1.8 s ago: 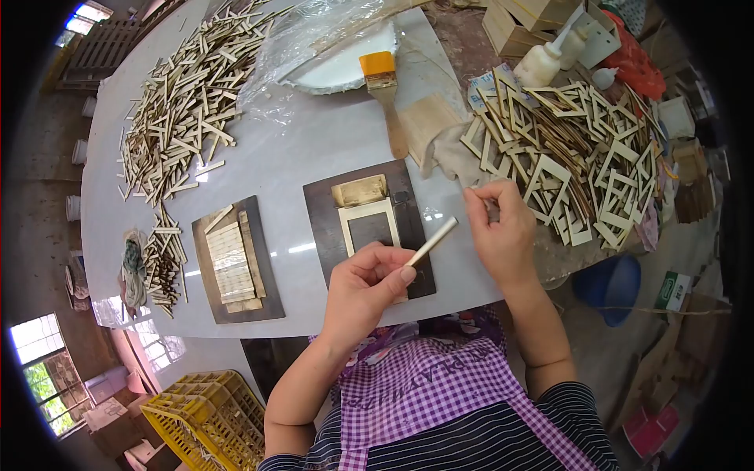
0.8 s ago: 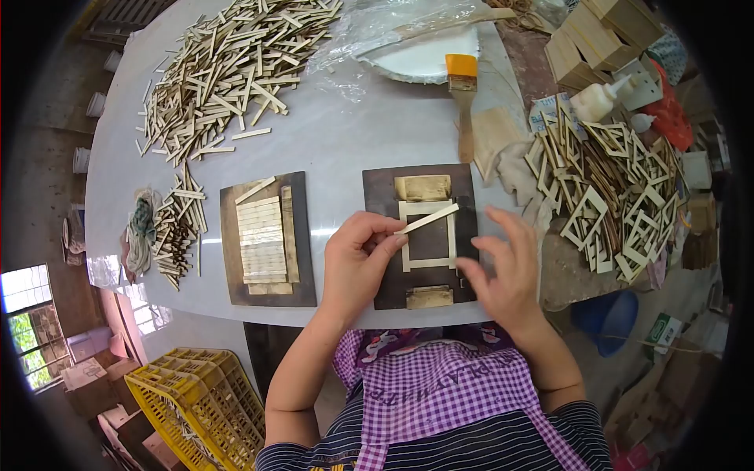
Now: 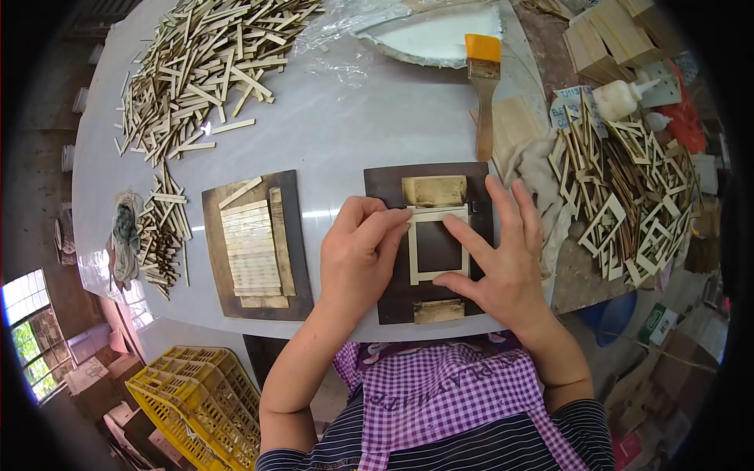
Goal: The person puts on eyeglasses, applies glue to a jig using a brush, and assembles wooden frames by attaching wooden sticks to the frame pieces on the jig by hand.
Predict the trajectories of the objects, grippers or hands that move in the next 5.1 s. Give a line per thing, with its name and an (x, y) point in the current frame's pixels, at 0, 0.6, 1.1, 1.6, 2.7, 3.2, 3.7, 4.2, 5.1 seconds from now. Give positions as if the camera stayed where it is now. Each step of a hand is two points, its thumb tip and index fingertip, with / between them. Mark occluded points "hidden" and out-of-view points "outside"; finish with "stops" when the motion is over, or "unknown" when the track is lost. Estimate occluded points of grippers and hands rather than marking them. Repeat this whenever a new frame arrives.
left hand: (399, 226)/(405, 213) (397, 223)/(402, 209) (383, 231)/(380, 202) (436, 256)/(425, 212) (428, 316)/(430, 287) (396, 319)/(388, 291) (234, 303)/(227, 298) (236, 290)/(234, 288) (234, 294)/(240, 290)
right hand: (447, 280)/(451, 224) (448, 280)/(446, 220) (445, 280)/(450, 215) (446, 277)/(462, 214) (450, 318)/(460, 288) (449, 322)/(459, 299) (319, 352)/(300, 335) (303, 336)/(286, 317) (305, 337)/(287, 320)

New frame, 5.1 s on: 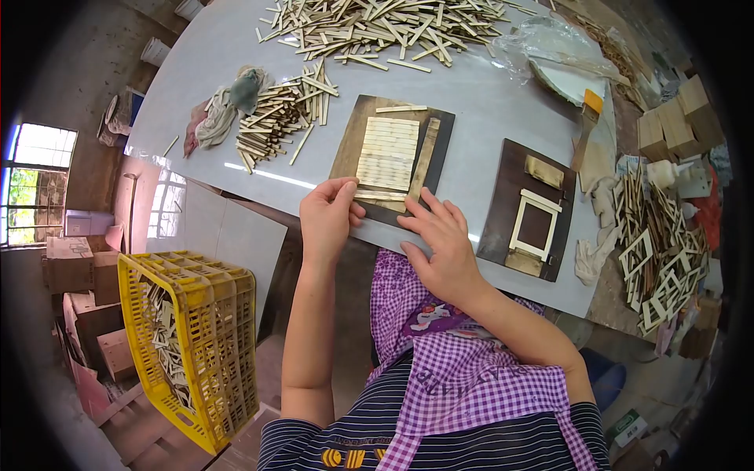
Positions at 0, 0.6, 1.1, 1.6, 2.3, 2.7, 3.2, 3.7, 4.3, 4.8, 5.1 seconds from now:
thin wooden stick: (379, 195) (380, 196) (379, 197) (380, 204) (503, 242) (575, 267) (581, 275) (575, 269) (571, 263) (565, 242) (538, 243)
small white rag: hidden hidden hidden hidden (590, 252) (592, 261) (603, 271) (591, 270) (581, 257) (593, 253) (600, 258)
left hand: (354, 182)/(356, 185) (352, 188)/(354, 189) (347, 193)/(349, 189) (351, 207)/(350, 203) (476, 249)/(482, 239) (544, 264)/(551, 256) (549, 285)/(561, 278) (553, 279)/(563, 271) (547, 274)/(557, 265) (529, 247)/(537, 245) (505, 236)/(514, 229)

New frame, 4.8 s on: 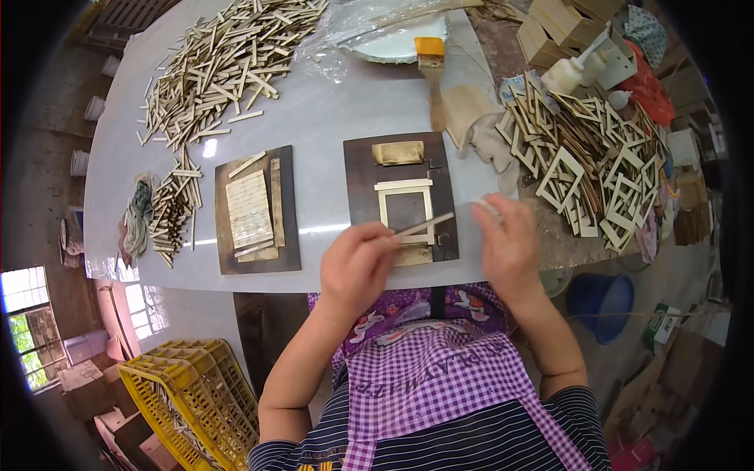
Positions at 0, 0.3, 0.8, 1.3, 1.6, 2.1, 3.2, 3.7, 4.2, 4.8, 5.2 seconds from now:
thin wooden stick: (403, 184) (403, 184) (403, 184) (403, 184) (403, 184) (403, 184) (403, 184) (403, 184) (403, 184) (400, 182) (389, 167)
thin wooden stick: (423, 225) (403, 235) (404, 239) (405, 239) (405, 239) hidden (409, 240) (407, 239) (406, 239) (409, 238) (400, 220)
rectangular wooden frame: (405, 212) (405, 212) (405, 212) (405, 212) (405, 212) (405, 212) (405, 212) (405, 212) (405, 212) (404, 211) (395, 195)
small white rag: (489, 210) (507, 209) stops
left hand: (392, 244)/(393, 242) (371, 240)/(374, 230) (374, 247)/(378, 236) unknown
right hand: (483, 232)/(478, 208) (459, 239)/(465, 212) (415, 268)/(407, 240) unknown

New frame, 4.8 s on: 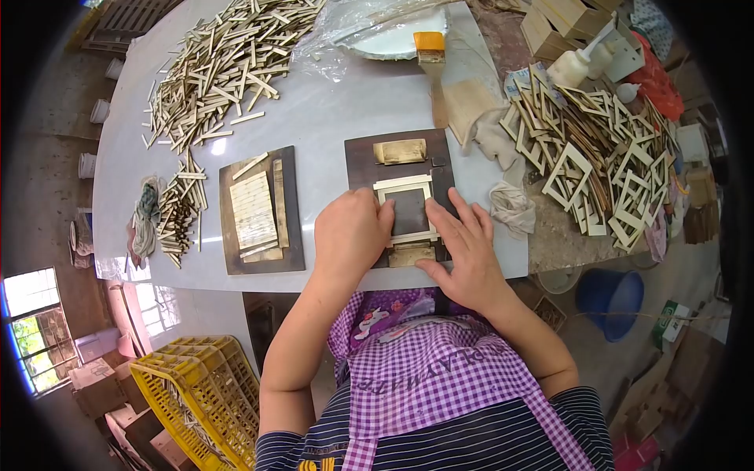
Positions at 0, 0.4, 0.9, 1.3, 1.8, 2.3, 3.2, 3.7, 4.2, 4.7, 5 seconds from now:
thin wooden stick: (402, 181) (390, 166) (423, 201) (420, 207) (383, 165) (360, 207) (342, 216) (389, 179) (403, 170) stops
thin wooden stick: (411, 238) (402, 220) (409, 228) (406, 235) (398, 245) (370, 268) (353, 282) (396, 238) (408, 223) stops
rectangular wooden frame: (406, 211) (397, 194) (416, 214) (413, 221) (391, 206) (366, 236) (348, 248) (392, 208) (405, 197) stops
left hand: (391, 207)/(369, 219) (374, 189)/(358, 208) (403, 217)/(383, 237) (400, 223)/(380, 244) (365, 199)/(347, 216) (324, 236)/(312, 257) (313, 250)/(302, 270) (369, 205)/(354, 218) (386, 190)/(368, 201) (390, 223)/(377, 197) (401, 245)/(384, 199)
right hand: (421, 264)/(432, 207) (432, 245)/(439, 189) (445, 226)/(447, 199) (443, 231)/(444, 209) (453, 236)/(429, 218) (431, 258)/(401, 245) (416, 270)/(382, 256) (434, 235)/(428, 213) (430, 227)/(430, 202) stops

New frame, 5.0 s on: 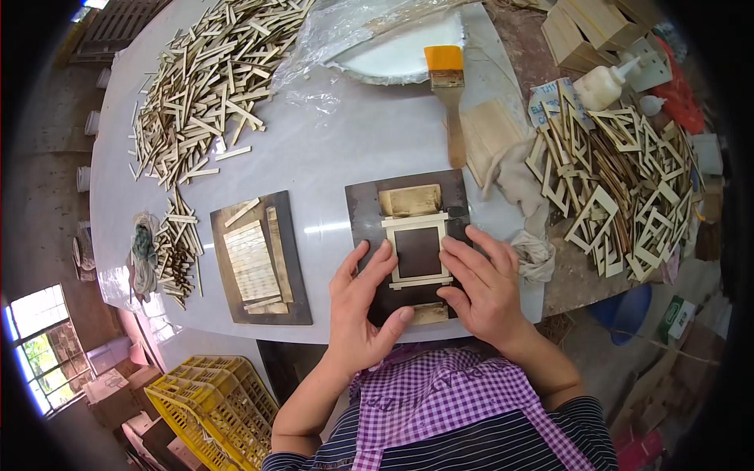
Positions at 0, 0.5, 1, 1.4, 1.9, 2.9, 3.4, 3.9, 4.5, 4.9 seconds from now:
thin wooden stick: (415, 219) (415, 220) (415, 220) (415, 220) (406, 221) (410, 221) (412, 220) (413, 221) (395, 230) (287, 294)
thin wooden stick: (421, 281) (421, 282) (421, 282) (421, 282) (417, 282) (419, 281) (420, 279) (420, 278) (403, 288) (317, 331)
rectangular wooden frame: (417, 251) (418, 251) (418, 251) (418, 251) (415, 251) (416, 250) (416, 251) (417, 251) (397, 263) (296, 323)
right hand: (438, 292)/(448, 256) (452, 293)/(463, 285) (449, 291)/(461, 291) (447, 293)/(458, 288) (409, 230)/(428, 231) (419, 232)/(440, 235) (418, 231)/(441, 234) (419, 234)/(438, 237) (416, 279)/(444, 289) (402, 326)/(436, 339)

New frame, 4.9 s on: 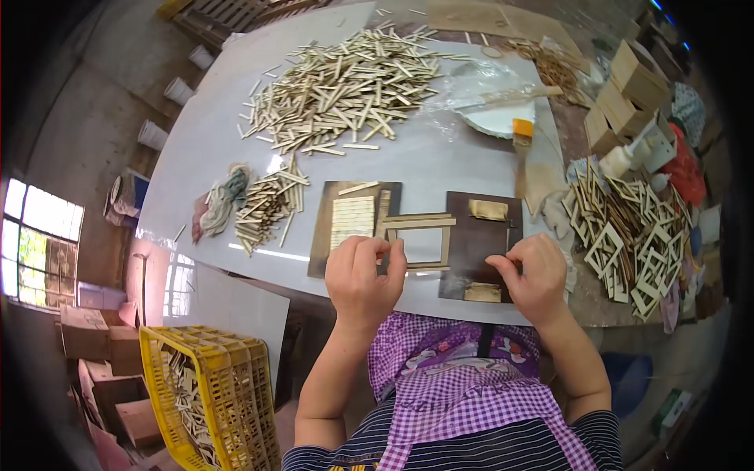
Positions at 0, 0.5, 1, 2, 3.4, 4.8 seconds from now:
thin wooden stick: (419, 221) (330, 247) (275, 268) (250, 233) hidden (263, 233)
thin wooden stick: (419, 266) (345, 292) (295, 308) (254, 269) hidden (256, 266)
rectangular wooden frame: (419, 243) (340, 267) (288, 286) (254, 252) stops
green patterned rag: (236, 183) (236, 183) (236, 183) (239, 171) (237, 159) (237, 159)
small bunch of wooden sticks: (269, 206) (269, 206) (269, 206) (278, 192) (279, 176) (279, 176)
left hand: (390, 242)/(383, 252) (316, 270)/(307, 280) (272, 289)/(266, 297) (240, 249)/(234, 256) (264, 221)/(255, 219) (336, 189)/(334, 191)
right hand: (489, 261)/(514, 263) (423, 264)/(436, 256) (315, 233)/(279, 209) (260, 211)/(246, 203) (322, 123)/(322, 118) (631, 203)/(633, 194)

